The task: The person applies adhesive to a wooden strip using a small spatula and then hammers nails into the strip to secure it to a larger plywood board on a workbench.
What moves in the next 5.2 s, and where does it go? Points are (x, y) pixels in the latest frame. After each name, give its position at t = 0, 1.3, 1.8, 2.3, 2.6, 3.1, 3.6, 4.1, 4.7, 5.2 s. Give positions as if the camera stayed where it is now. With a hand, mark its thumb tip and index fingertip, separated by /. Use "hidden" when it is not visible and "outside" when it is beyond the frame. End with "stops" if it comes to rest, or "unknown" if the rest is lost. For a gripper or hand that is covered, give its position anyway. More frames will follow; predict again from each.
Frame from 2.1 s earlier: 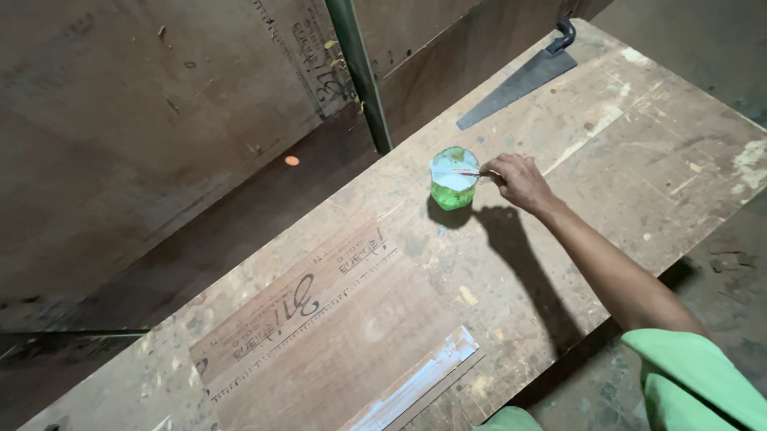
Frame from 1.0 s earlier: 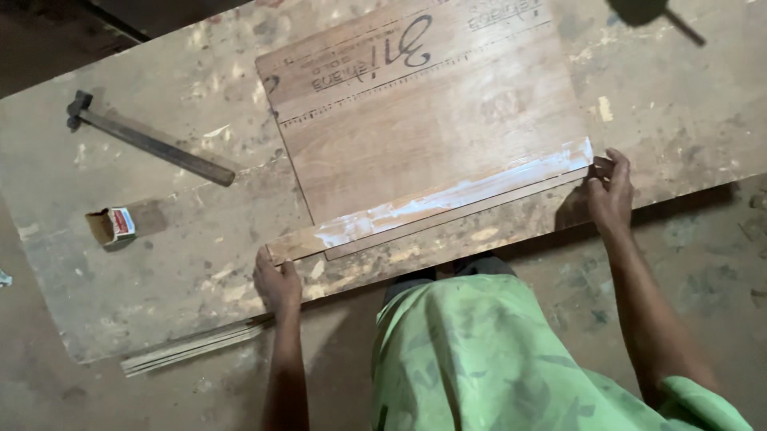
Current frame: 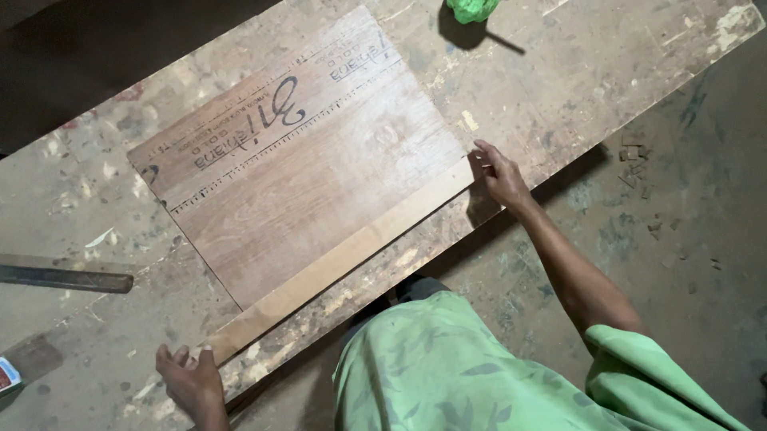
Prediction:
long thin wooden strip: (340, 261) (373, 239) (357, 252) (372, 239) (329, 253) stops
wooden-handled hammer: (42, 277) (42, 277) (42, 277) (42, 277) (42, 277) outside (0, 261) (446, 167) (524, 130) (524, 130)
small cardboard box of nails: (6, 375) (6, 375) (6, 375) (6, 375) (6, 375) outside (166, 290) (256, 212) (287, 195) (295, 186)
left hand: (207, 348)/(162, 348) (263, 331)/(250, 302) (264, 296)/(221, 291) (269, 288)/(233, 280) (235, 298)/(191, 294) (31, 362)/outside (191, 299)/(174, 277) (266, 220)/(258, 206) (275, 204)/(275, 196) (276, 207)/(269, 200)
right hand: (491, 173)/(477, 137) (495, 162)/(494, 157) (469, 150)/(474, 122) (471, 151)/(479, 123) (433, 157)/(437, 124) (127, 279)/(97, 251) (168, 256)/(180, 236) (456, 195)/(460, 179) (448, 186)/(443, 166) (460, 205)/(457, 204)

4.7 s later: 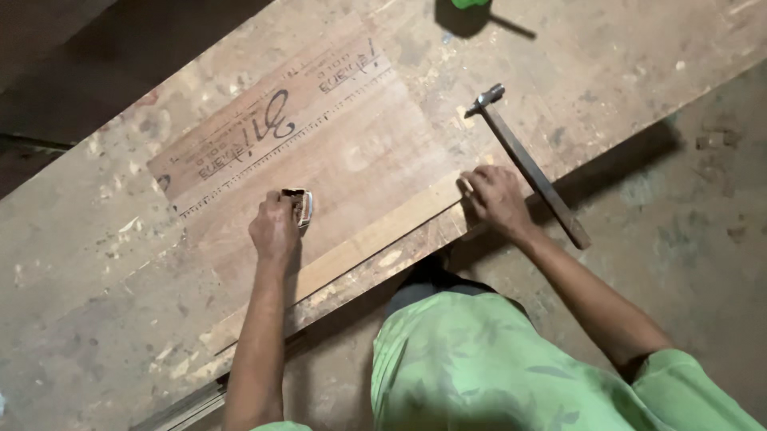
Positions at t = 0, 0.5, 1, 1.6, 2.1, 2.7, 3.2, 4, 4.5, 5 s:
wooden-handled hammer: (531, 171) (531, 171) (531, 171) (531, 171) (531, 171) (531, 171) (577, 179) (614, 204) (628, 220) (618, 232)
left hand: (292, 211)/(293, 203) (292, 214)/(287, 207) (305, 207)/(296, 193) (283, 193)/(271, 189) (282, 196)/(277, 195) (312, 189)/(313, 181) (413, 180)/(414, 173) (452, 190)/(451, 184) (455, 194)/(454, 191) (452, 196)/(452, 190)
right hand: (470, 196)/(465, 175) (482, 217)/(478, 216) (528, 222)/(535, 201) (535, 220)/(539, 188) (537, 330)/(495, 292) (577, 154)/(575, 132) (537, 210)/(552, 175) (566, 233)/(570, 221) (564, 234)/(564, 215) (542, 236)/(530, 209)

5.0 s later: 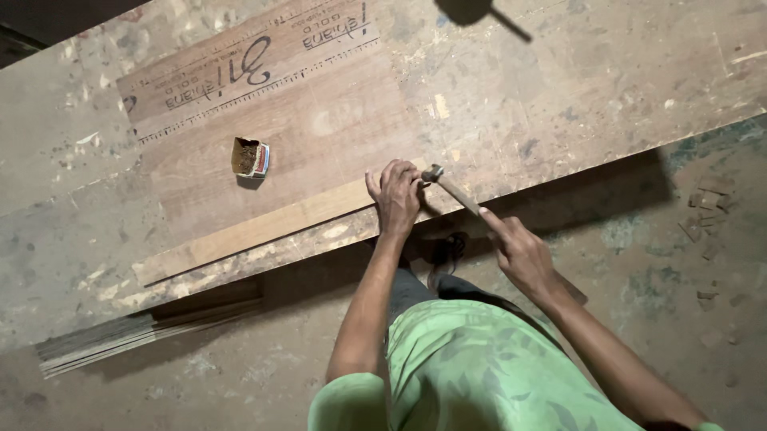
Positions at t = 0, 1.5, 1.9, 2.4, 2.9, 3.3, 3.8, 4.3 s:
wooden-handled hammer: (501, 232) (497, 249) (494, 249) (491, 247) (502, 232) stops
left hand: (419, 182)/(420, 176) (419, 200)/(418, 176) stops
right hand: (493, 239)/(485, 209) (481, 248)/(484, 221) (478, 249)/(482, 222) (479, 247)/(482, 220) (480, 241)/(498, 203) (497, 248)/(492, 216) stops

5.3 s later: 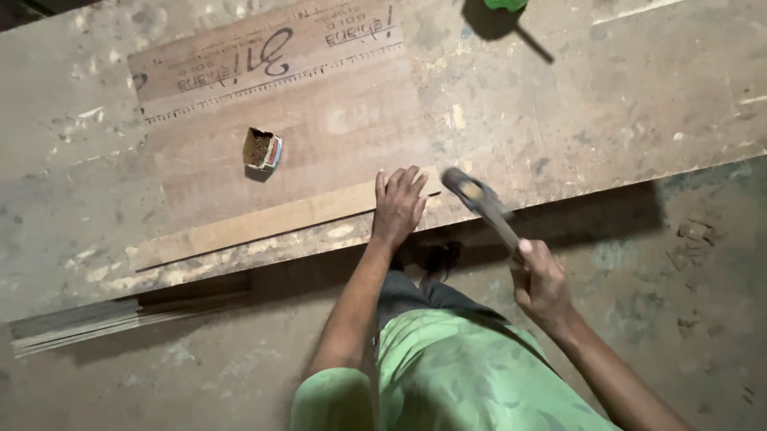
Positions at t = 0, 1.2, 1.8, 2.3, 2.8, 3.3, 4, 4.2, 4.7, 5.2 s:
wooden-handled hammer: (513, 242) (530, 187) (562, 166) (450, 185) (340, 201) stops
small cardboard box of nails: (262, 150) (262, 150) (280, 157) (126, 222) (78, 236) (46, 251) stops
left hand: (425, 202)/(425, 176) (428, 203)/(429, 175) (306, 174)/(282, 149) (167, 222)/(137, 207) (128, 222)/(121, 213) (124, 224)/(123, 219) (125, 222)/(120, 215) (127, 223)/(125, 219) (116, 221)/(115, 215) (107, 219)/(101, 215)
right hand: (508, 261)/(513, 233) (460, 203)/(453, 171) (555, 182)/(585, 164) (452, 210)/(466, 200) (273, 251)/(254, 224) (256, 259)/(233, 238) (250, 263)/(228, 242) (259, 266)/(241, 243) (302, 263)/(294, 238) (325, 242)/(314, 214)

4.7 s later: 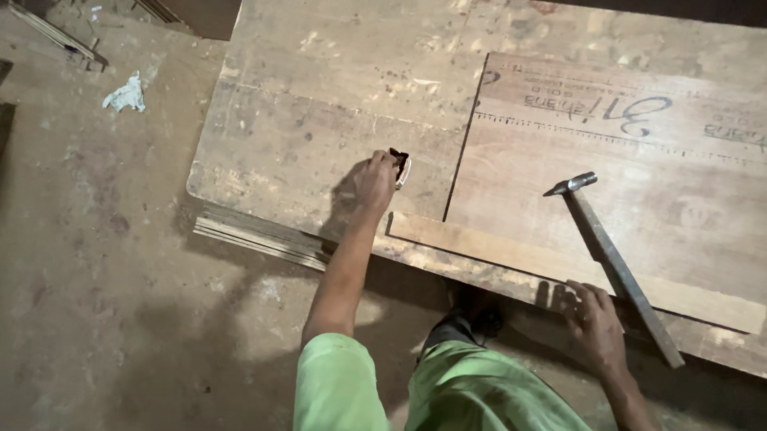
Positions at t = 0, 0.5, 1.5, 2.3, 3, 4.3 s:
wooden-handled hammer: (620, 269) (620, 269) (587, 322) (539, 308) (536, 305) (534, 313)
left hand: (392, 167)/(394, 161) (392, 162)/(388, 155) (442, 239)/(442, 236) (443, 240)/(441, 237) (441, 244)/(440, 228) (438, 246)/(443, 227)
right hand: (564, 308)/(571, 283) (594, 303)/(604, 274) (575, 336)/(584, 334) (534, 321)/(532, 292) (532, 319)/(529, 291) (530, 319)/(527, 299)

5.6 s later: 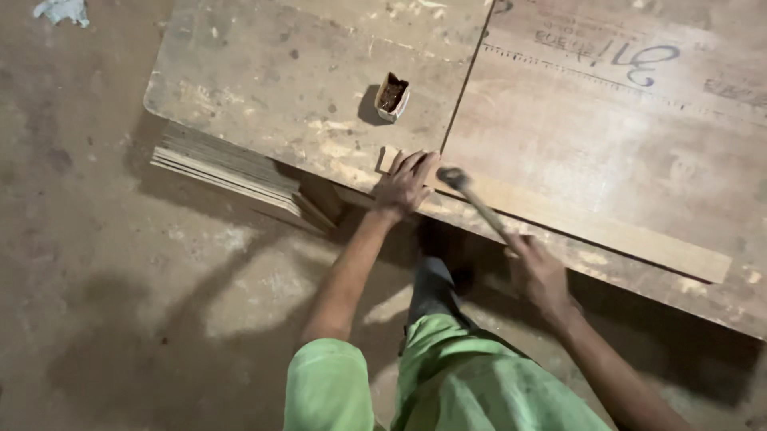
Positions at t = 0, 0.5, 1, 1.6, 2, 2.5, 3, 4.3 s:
wooden-handled hammer: (513, 243) (550, 183) (534, 163) (534, 163) (534, 163) (580, 185) (716, 301) (727, 327)
small cardboard box of nails: (392, 97) (390, 95) (393, 74) (406, 85) (412, 86) (500, 96) (596, 118) (614, 129)
left hand: (431, 196)/(433, 160) (398, 140)/(380, 95) (400, 112)/(395, 67) (411, 114)/(410, 70) (419, 122)/(417, 80) (492, 121)/(504, 88) (568, 125)/(587, 112) (637, 171)/(647, 166)
right hand: (509, 260)/(511, 234) (517, 194)/(521, 151) (412, 110)/(413, 64) (419, 110)/(423, 64) (426, 116)/(433, 70) (553, 173)/(565, 169) (704, 299)/(709, 309) (696, 348)/(719, 347)

